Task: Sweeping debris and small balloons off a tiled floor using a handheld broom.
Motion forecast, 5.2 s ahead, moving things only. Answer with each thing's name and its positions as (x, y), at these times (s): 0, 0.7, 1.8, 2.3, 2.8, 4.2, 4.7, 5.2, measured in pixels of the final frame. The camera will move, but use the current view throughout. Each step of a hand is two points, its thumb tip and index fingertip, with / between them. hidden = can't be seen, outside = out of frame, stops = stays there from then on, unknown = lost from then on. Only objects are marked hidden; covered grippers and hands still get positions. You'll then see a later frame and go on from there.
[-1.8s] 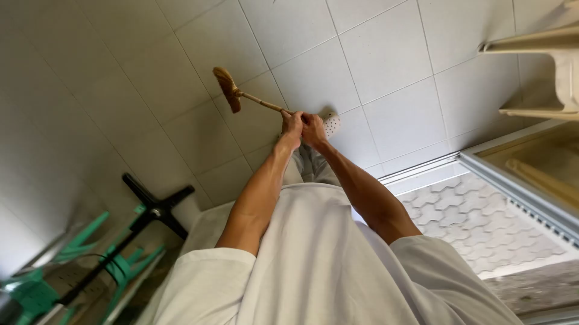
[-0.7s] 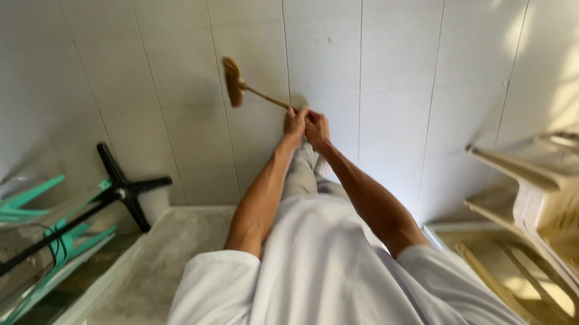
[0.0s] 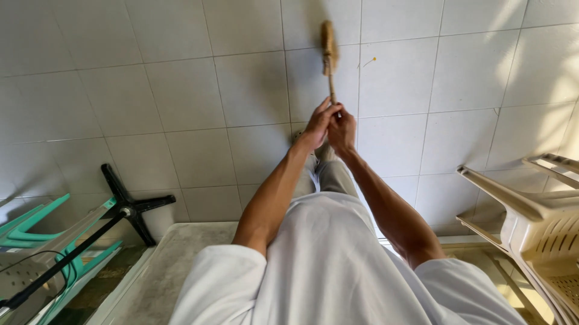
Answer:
straw broom with wooden handle: (328, 63) (323, 23) outside outside outside outside outside outside
left hand: (338, 105)/(333, 97) (355, 57)/(358, 60) outside outside outside outside outside outside
right hand: (333, 112)/(331, 107) (348, 55)/(347, 56) outside outside outside outside outside outside

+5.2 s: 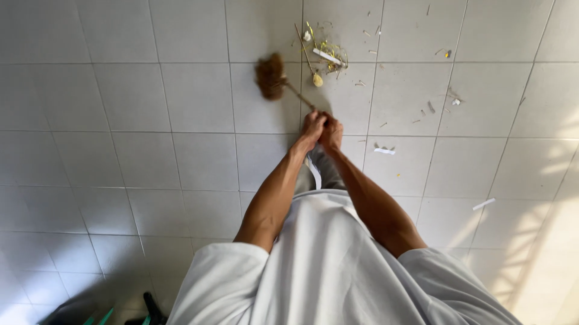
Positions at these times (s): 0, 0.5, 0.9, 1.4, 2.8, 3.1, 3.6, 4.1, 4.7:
straw broom with wooden handle: (284, 81) (367, 36) (268, 3) outside outside outside outside outside outside
clump of plant scraps and litter: (326, 57) (392, 43) (398, 46) (398, 46) (398, 46) (398, 46) (398, 46) (398, 46) hidden
small white paper wad: (307, 36) (356, 20) (358, 20) (358, 20) (358, 20) (358, 20) (358, 20) hidden hidden
left hand: (325, 116)/(327, 117) (354, 87)/(361, 83) (310, 60)/(310, 62) (327, 38)/(334, 43) outside outside outside outside outside
right hand: (318, 123)/(321, 114) (347, 87)/(351, 81) (300, 66)/(307, 50) (319, 44)/(325, 36) outside outside outside outside outside

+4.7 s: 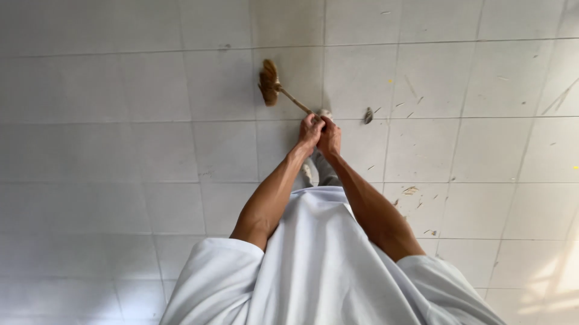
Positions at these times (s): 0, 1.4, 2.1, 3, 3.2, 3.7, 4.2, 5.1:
straw broom with wooden handle: (279, 88) outside outside outside outside outside outside outside
left hand: (323, 120)/(322, 121) outside outside outside outside outside outside outside
right hand: (313, 127)/(320, 117) outside outside outside outside outside outside outside

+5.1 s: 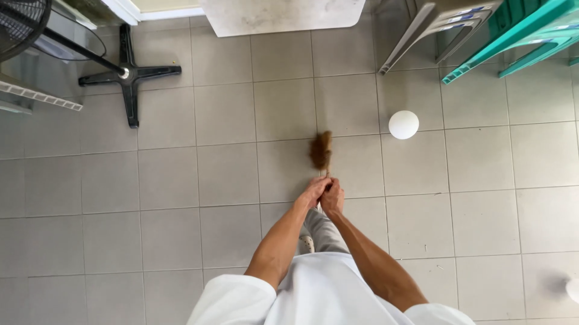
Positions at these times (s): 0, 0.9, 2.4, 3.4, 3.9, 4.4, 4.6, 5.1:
straw broom with wooden handle: (326, 155) (300, 90) (413, 55) (487, 111) (427, 159) (480, 145) (494, 146) (408, 196)
small white balloon: (404, 125) (404, 125) (404, 125) (404, 125) (404, 125) (404, 125) (478, 197) (475, 222)
left hand: (331, 181)/(335, 181) (330, 120)/(329, 116) (394, 78)/(397, 81) (450, 106)/(448, 112) (413, 130)/(406, 135) (434, 129)/(432, 134) (419, 143)/(421, 145) (402, 171)/(396, 177)
right hand: (322, 182)/(328, 178) (321, 117)/(326, 117) (389, 73)/(395, 77) (454, 99)/(452, 107) (422, 129)/(411, 135) (448, 126)/(447, 128) (436, 140)/(431, 143) (412, 172)/(411, 173)

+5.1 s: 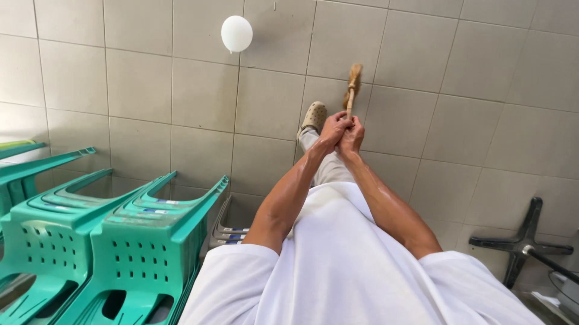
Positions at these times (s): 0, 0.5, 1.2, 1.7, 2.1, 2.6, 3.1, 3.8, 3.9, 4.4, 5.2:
straw broom with wooden handle: (352, 90) (270, 40) outside outside outside outside outside outside outside outside outside
small white balloon: (237, 33) outside outside outside outside outside outside outside stops
left hand: (351, 119)/(353, 113) (311, 72)/(305, 66) outside/(359, 1) outside outside outside outside outside outside outside outside
right hand: (343, 116)/(342, 115) (300, 66)/(298, 66) (354, 8)/outside outside outside outside outside outside outside outside outside

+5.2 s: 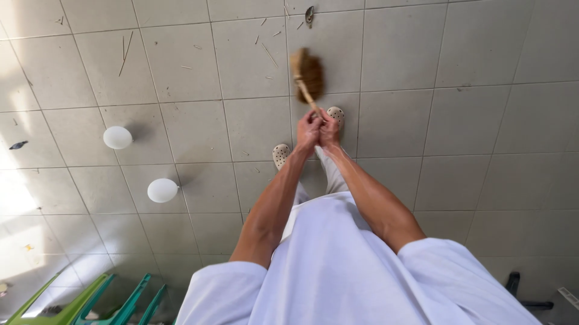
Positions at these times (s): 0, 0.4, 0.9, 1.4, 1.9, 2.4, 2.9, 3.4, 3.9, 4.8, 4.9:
straw broom with wooden handle: (300, 80) (278, 55) (379, 12) outside outside outside outside outside outside outside outside
dark dry leaf: (309, 15) (309, 15) (309, 15) (198, 1) outside stops
left hand: (322, 117)/(321, 109) (354, 92)/(349, 84) (374, 53)/(372, 47) (315, 25)/(308, 21) outside outside outside outside outside outside outside
right hand: (317, 114)/(314, 106) (349, 91)/(345, 84) (376, 48)/(365, 51) (307, 23)/(304, 14) outside outside outside outside outside outside outside

